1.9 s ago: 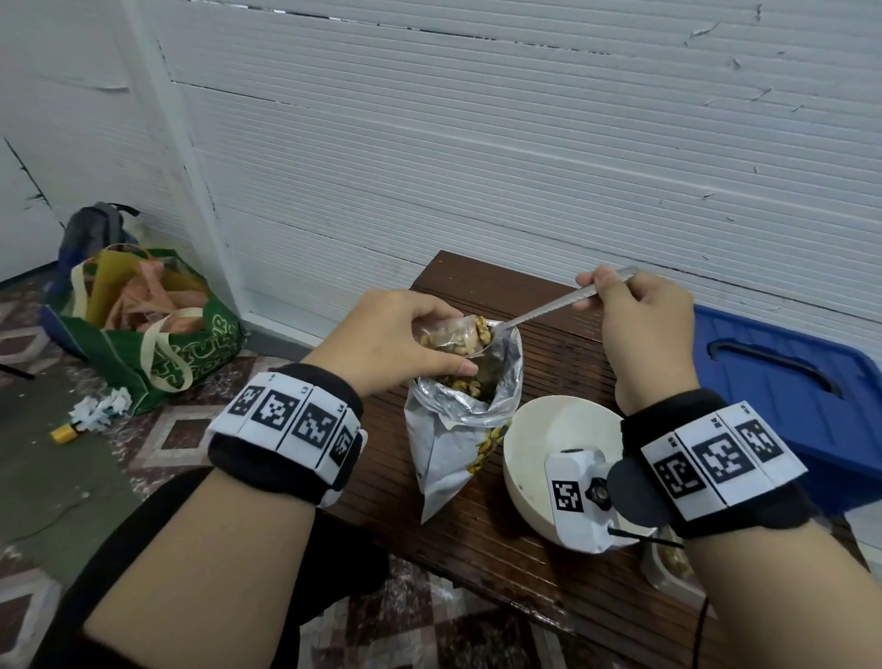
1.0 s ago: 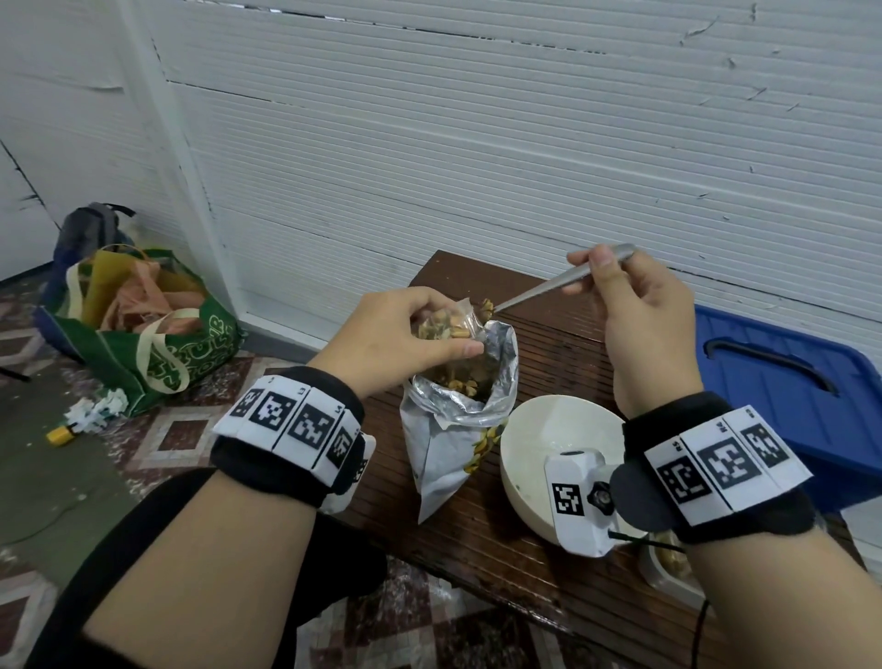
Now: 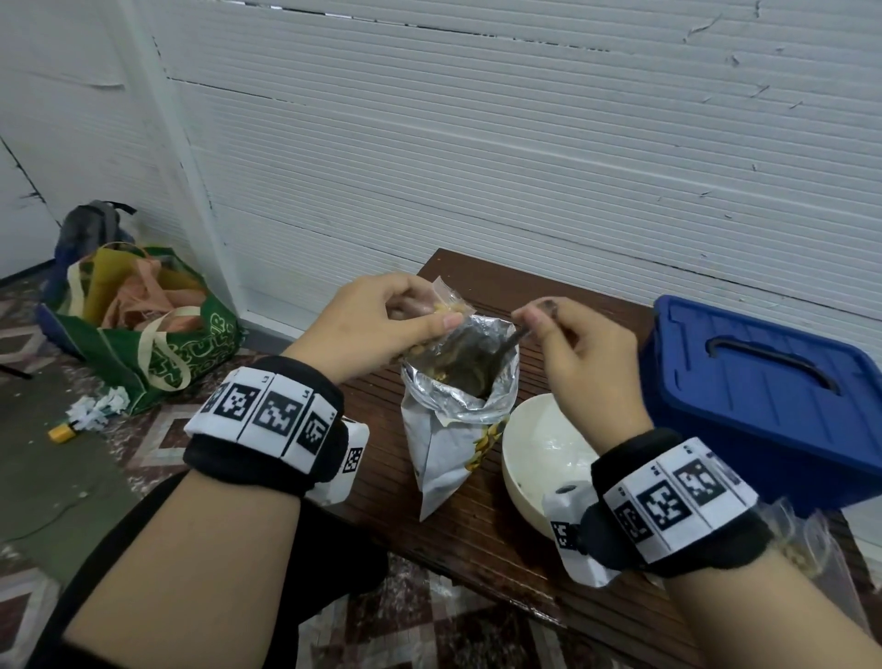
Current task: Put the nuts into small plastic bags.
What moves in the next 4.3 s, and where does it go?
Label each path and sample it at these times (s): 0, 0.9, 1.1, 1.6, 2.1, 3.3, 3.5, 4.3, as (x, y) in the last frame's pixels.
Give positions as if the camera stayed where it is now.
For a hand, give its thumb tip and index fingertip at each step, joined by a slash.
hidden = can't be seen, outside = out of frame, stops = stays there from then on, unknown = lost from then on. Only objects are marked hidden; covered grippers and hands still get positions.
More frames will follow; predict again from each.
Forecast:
metal spoon: (511, 342) (544, 346) (565, 329) (567, 304) (545, 303) (515, 355) (513, 356) (527, 348)
small clear plastic bag: (434, 317) (440, 319) (440, 320) (450, 333) (453, 331) (439, 301) (443, 298) (682, 409)
left hand: (465, 320)/(447, 306) (470, 331)/(458, 311) (471, 340)/(457, 310) (483, 365)/(470, 325) (491, 361)/(473, 323) (467, 302)/(458, 275) (478, 292)/(462, 269) (700, 409)/(697, 356)
right hand: (533, 310)/(513, 325) (608, 301)/(577, 321) (638, 283)/(603, 297) (641, 258)/(604, 274) (608, 257)/(575, 278) (537, 315)/(530, 350) (525, 325)/(528, 360) (742, 350)/(716, 391)

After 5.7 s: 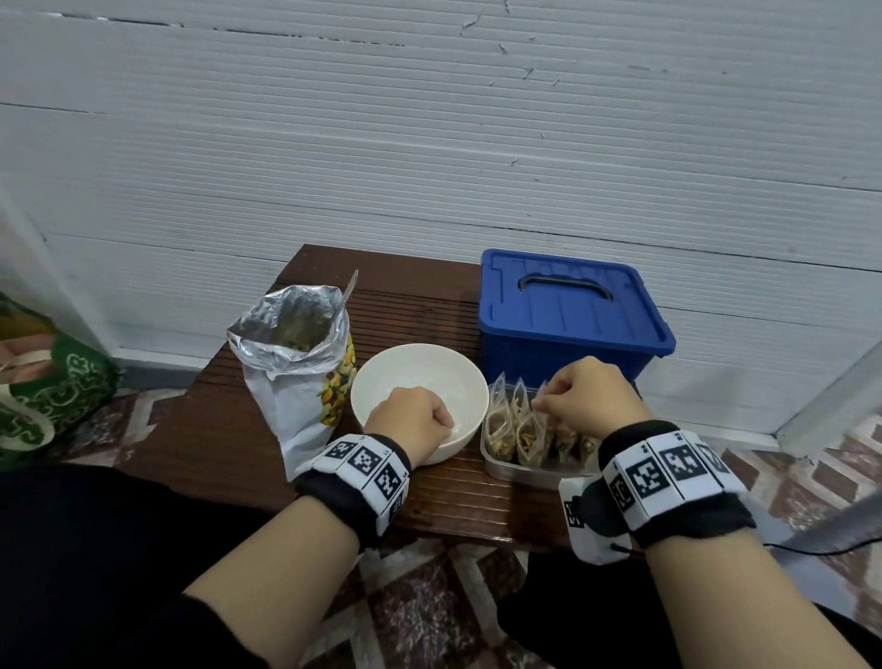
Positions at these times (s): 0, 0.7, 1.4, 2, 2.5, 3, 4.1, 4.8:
metal spoon: (340, 303) (340, 303) (340, 303) (340, 303) (340, 303) (340, 303) (327, 312) (343, 322)
small clear plastic bag: hidden (449, 329) (454, 342) (466, 367) (461, 357) (444, 351) (262, 292) (255, 292)
left hand: (445, 426)/(453, 431) (432, 340)/(435, 336) (424, 334)/(419, 332) (500, 419)/(487, 320) (496, 392)/(477, 337) (477, 374)/(460, 337) (295, 304)/(275, 284) (289, 301)/(274, 285)
right hand: (527, 402)/(534, 412) (476, 340)/(476, 361) (474, 359)/(479, 364) (482, 370)/(489, 374) (482, 346)/(475, 355) (473, 339)/(463, 350) (335, 282)/(327, 293) (371, 279)/(353, 297)

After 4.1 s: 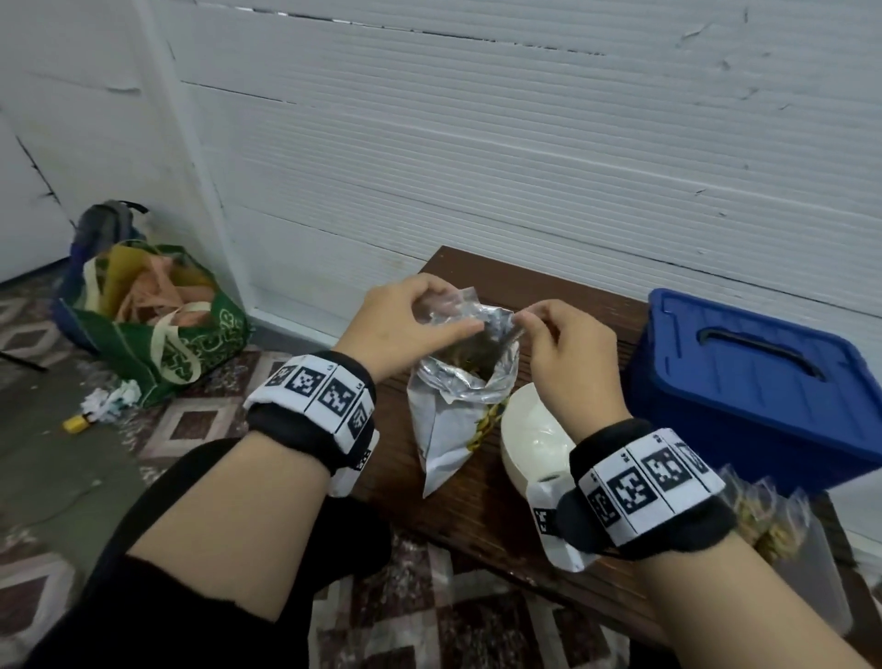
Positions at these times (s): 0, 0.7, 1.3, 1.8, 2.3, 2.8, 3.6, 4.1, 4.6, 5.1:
metal spoon: (504, 341) (513, 353) (566, 308) (544, 300) (523, 261) (544, 287) (489, 340) (531, 334) (574, 286) (536, 280)
small clear plastic bag: (449, 310) (446, 311) (435, 313) (452, 327) (448, 303) (436, 284) (436, 290) (418, 284) (437, 308) (458, 313)
left hand: (481, 330)/(461, 304) (480, 327)/(461, 305) (461, 344)/(449, 302) (485, 361)/(471, 317) (493, 322)/(469, 308) (456, 281)/(450, 282) (462, 287)/(458, 290) (453, 297)/(439, 280) (467, 332)/(455, 300) (485, 336)/(473, 295)
right hand: (525, 314)/(512, 323) (560, 316)/(536, 332) (648, 273)/(614, 280) (604, 260)/(572, 278) (584, 219)/(557, 230) (601, 230)/(578, 246) (503, 319)/(489, 344) (604, 284)/(575, 298) (660, 238)/(625, 257) (609, 222)/(576, 241)

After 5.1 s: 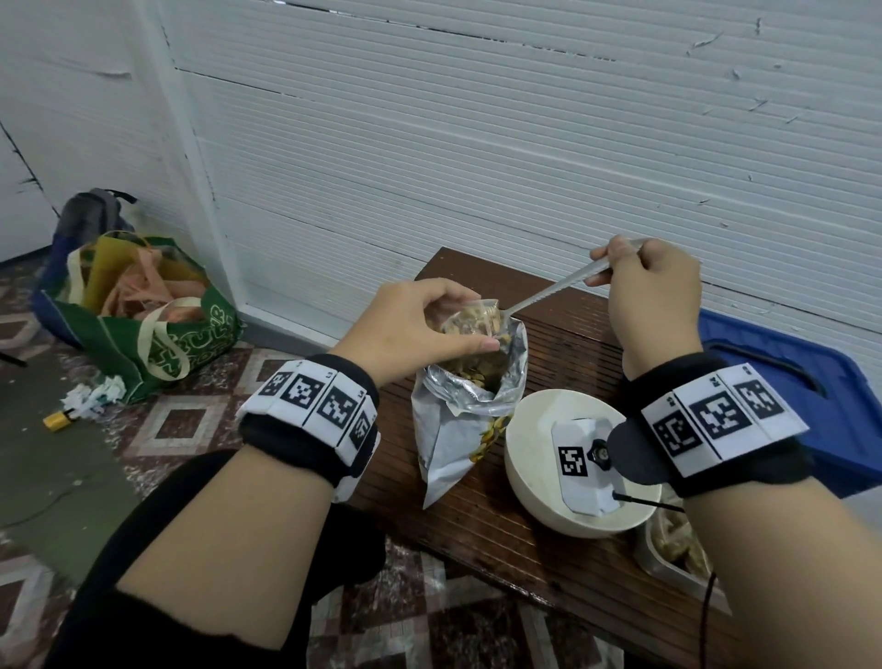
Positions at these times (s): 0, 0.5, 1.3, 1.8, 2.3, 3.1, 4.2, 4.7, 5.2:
metal spoon: (549, 291) (550, 259) (492, 349) (529, 351) (589, 307) (578, 251) (526, 342) stops
small clear plastic bag: (469, 323) (457, 305) (448, 312) (444, 314) (449, 321) (438, 293) (473, 297) (649, 381) (784, 482)
left hand: (497, 348)/(483, 304) (487, 330)/(470, 287) (478, 332)/(461, 290) (479, 337)/(464, 291) (475, 354)/(466, 306) (475, 313)/(453, 286) (506, 284)/(496, 256) (669, 374)/(661, 331) (707, 449)/(698, 427)
right hand: (625, 235)/(590, 252) (627, 214)/(595, 229) (504, 330)/(492, 343) (594, 308)/(565, 323) (676, 271)/(641, 282) (678, 213)/(643, 219) (578, 304)/(574, 320) (701, 334)/(678, 370) (813, 455)/(816, 494)

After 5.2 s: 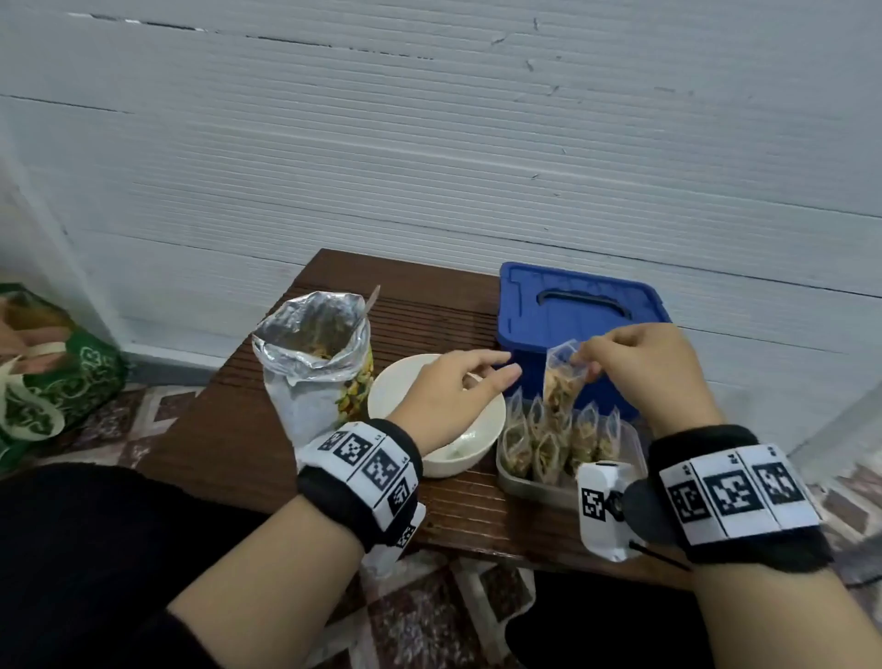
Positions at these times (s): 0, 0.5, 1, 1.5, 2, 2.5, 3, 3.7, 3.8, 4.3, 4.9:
small clear plastic bag: (562, 378) (579, 444) (594, 445) (590, 443) hidden hidden hidden hidden hidden hidden hidden
small clear plastic bag: hidden hidden hidden hidden (452, 403) (455, 358) (486, 362) (496, 380) (494, 375) (483, 368) (420, 315)
left hand: (512, 368)/(514, 353) (485, 416)/(472, 399) (468, 446)/(456, 409) (478, 417)/(457, 397) (455, 386)/(448, 389) (445, 339)/(431, 349) (471, 360)/(449, 355) (529, 432)/(513, 333) (521, 416)/(513, 339) (517, 397)/(507, 357) (456, 344)/(443, 292)
right hand: (586, 353)/(589, 383) (587, 426)/(588, 445) (570, 430)/(583, 440) (556, 381)/(555, 387) (507, 385)/(505, 384) (478, 354)/(483, 389) (515, 364)/(515, 383) (503, 369)/(508, 390) (499, 369)/(504, 390) (505, 359)/(510, 380) (488, 307)/(472, 332)

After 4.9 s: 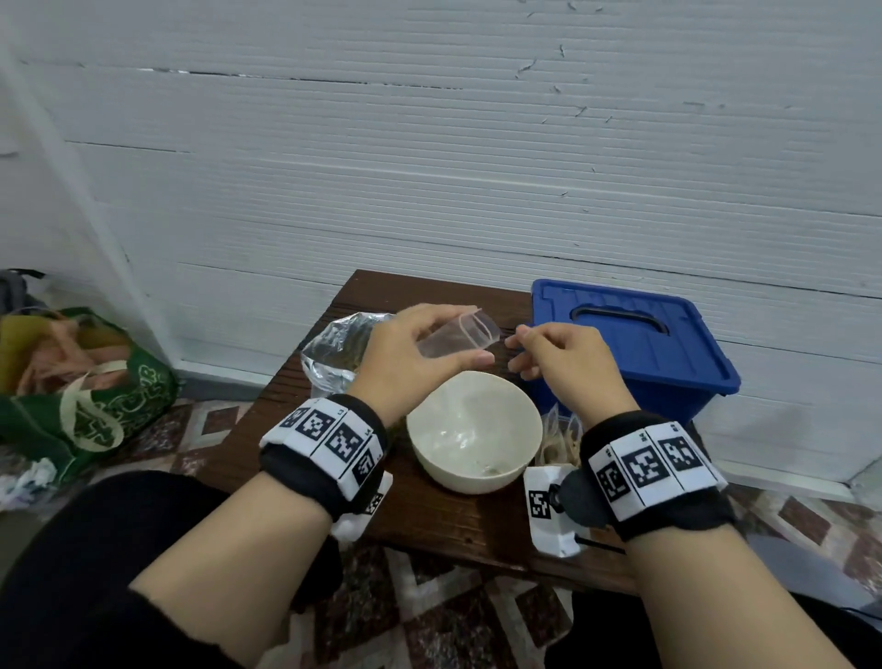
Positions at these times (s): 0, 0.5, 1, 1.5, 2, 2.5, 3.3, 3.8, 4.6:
metal spoon: (404, 329) (404, 329) (399, 338) (382, 343) (411, 351) (442, 320) (418, 299) (414, 266) (372, 347)
small clear plastic bag: (458, 334) (320, 268) (337, 294) (338, 301) (337, 301) (314, 317) (343, 326) (327, 306) (326, 309)
left hand: (493, 362)/(479, 312) (358, 274)/(337, 260) (370, 302)/(353, 292) (370, 307)/(357, 302) (368, 309)/(359, 302) (343, 343)/(338, 305) (369, 352)/(364, 317) (353, 311)/(339, 302) (349, 306)/(340, 307)
right hand: (522, 326)/(506, 349) (423, 332)/(424, 323) (396, 324)/(401, 319) (387, 326)/(383, 333) (437, 311)/(418, 325) (486, 280)/(463, 291) (450, 256)/(431, 269) (459, 235)/(438, 236) (371, 329)/(370, 342)

